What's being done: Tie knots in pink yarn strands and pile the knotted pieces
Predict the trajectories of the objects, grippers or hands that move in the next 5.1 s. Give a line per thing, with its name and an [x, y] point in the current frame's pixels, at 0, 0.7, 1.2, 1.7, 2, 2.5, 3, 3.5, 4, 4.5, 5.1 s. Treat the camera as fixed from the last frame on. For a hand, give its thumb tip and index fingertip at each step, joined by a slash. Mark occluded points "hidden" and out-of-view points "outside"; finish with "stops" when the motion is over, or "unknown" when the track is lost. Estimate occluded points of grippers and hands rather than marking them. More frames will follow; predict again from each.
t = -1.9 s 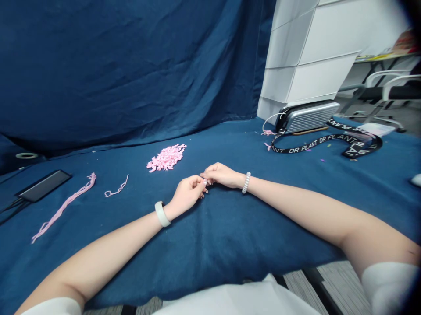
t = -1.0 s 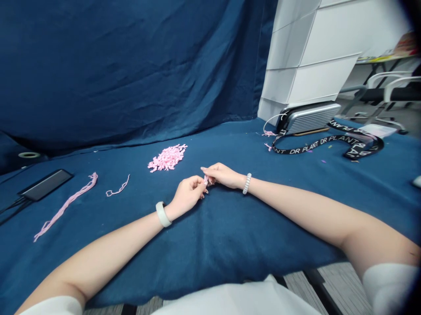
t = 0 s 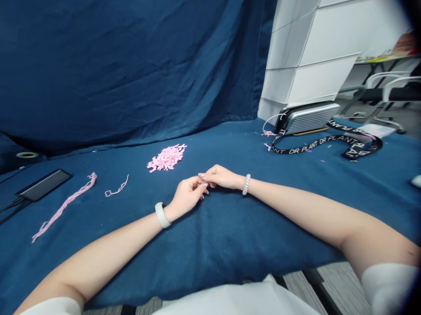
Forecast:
left hand: [207, 185]/[208, 188] [208, 182]/[208, 187] [206, 177]/[207, 184] [205, 177]/[204, 184] [205, 178]/[204, 184] [207, 180]/[204, 185] stops
right hand: [199, 175]/[210, 188] [202, 176]/[211, 183] [202, 172]/[209, 182] [203, 174]/[207, 181] [203, 173]/[205, 180] [202, 172]/[206, 179] [201, 175]/[210, 184] stops

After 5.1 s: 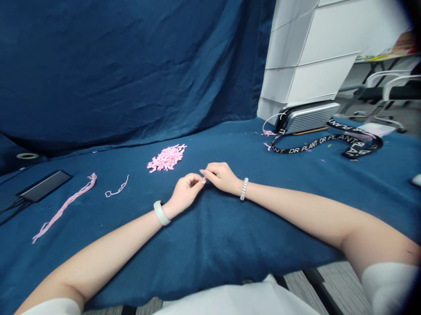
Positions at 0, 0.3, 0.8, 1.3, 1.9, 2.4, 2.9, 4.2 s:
right hand: [202, 171]/[210, 181] [202, 170]/[210, 181] [205, 165]/[213, 176] [208, 158]/[214, 171] [208, 157]/[213, 171] [207, 158]/[213, 171] [206, 160]/[213, 172] [201, 169]/[209, 181]

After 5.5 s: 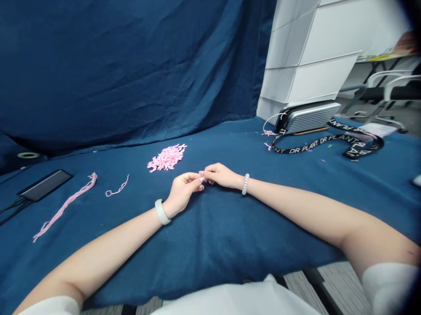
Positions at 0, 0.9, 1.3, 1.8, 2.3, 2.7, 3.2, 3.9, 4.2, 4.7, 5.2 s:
left hand: [204, 179]/[204, 179] [202, 177]/[202, 175] [202, 177]/[201, 175] [200, 176]/[199, 174] [198, 175]/[196, 172] [197, 174]/[195, 172] [198, 174]/[196, 172] [197, 173]/[195, 169] [199, 174]/[199, 173] [206, 178]/[204, 177] [208, 183]/[205, 184]
right hand: [200, 173]/[209, 182] [201, 173]/[207, 181] [201, 172]/[205, 179] [202, 163]/[202, 176] [201, 176]/[198, 176] [203, 183]/[197, 177] [201, 175]/[199, 177] [201, 175]/[205, 180] [201, 172]/[204, 176] [202, 173]/[205, 177] [200, 178]/[203, 182]

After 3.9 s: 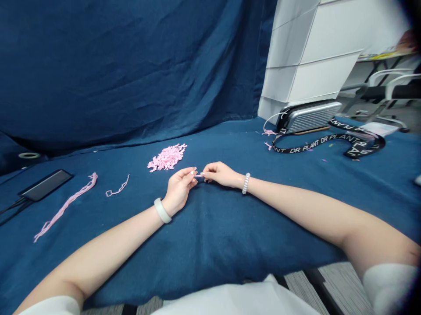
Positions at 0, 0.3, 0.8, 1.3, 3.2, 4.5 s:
short pink yarn bundle: [199, 176] [200, 174] [202, 176] [203, 180] hidden [206, 187]
left hand: [197, 173]/[195, 169] [200, 174]/[199, 173] [206, 178]/[204, 177] [208, 183]/[205, 184] unknown
right hand: [201, 175]/[205, 180] [202, 172]/[204, 176] [202, 173]/[205, 177] [200, 178]/[203, 182] [188, 196]/[178, 175] [203, 178]/[209, 188]

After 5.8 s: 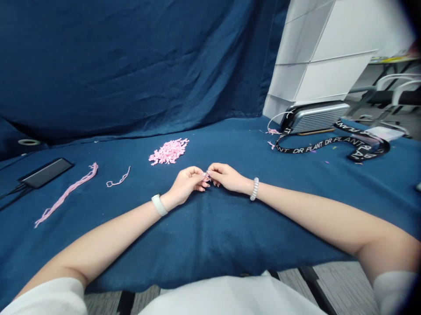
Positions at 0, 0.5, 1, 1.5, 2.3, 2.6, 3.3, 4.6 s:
right hand: [207, 173]/[209, 177] [209, 172]/[209, 176] [207, 176]/[207, 180] [208, 182]/[206, 185] [207, 179]/[205, 179] [208, 180]/[205, 180] [208, 180]/[206, 181] [212, 183]/[211, 185]

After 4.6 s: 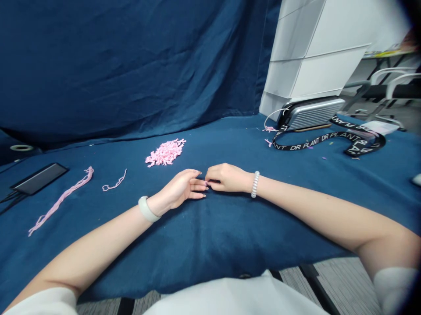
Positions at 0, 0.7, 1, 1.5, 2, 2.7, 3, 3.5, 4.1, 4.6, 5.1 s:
short pink yarn bundle: [207, 183] [208, 183] [206, 178] [206, 176] stops
left hand: [201, 173]/[202, 174] [201, 174]/[203, 175] [209, 179]/[206, 182] [209, 179]/[205, 181] [206, 179]/[204, 181] [204, 178]/[204, 177] [206, 177]/[203, 179] [204, 176]/[203, 176] [204, 175]/[202, 176] [204, 177]/[203, 178] [203, 178]/[204, 179]
right hand: [209, 184]/[208, 186] [209, 184]/[211, 188] [209, 179]/[210, 182] [207, 176]/[209, 181] [207, 176]/[209, 181] [207, 174]/[206, 179] [206, 175]/[206, 177] [208, 176]/[206, 175] [206, 176]/[201, 174] [206, 172]/[203, 176] [205, 171]/[206, 177]

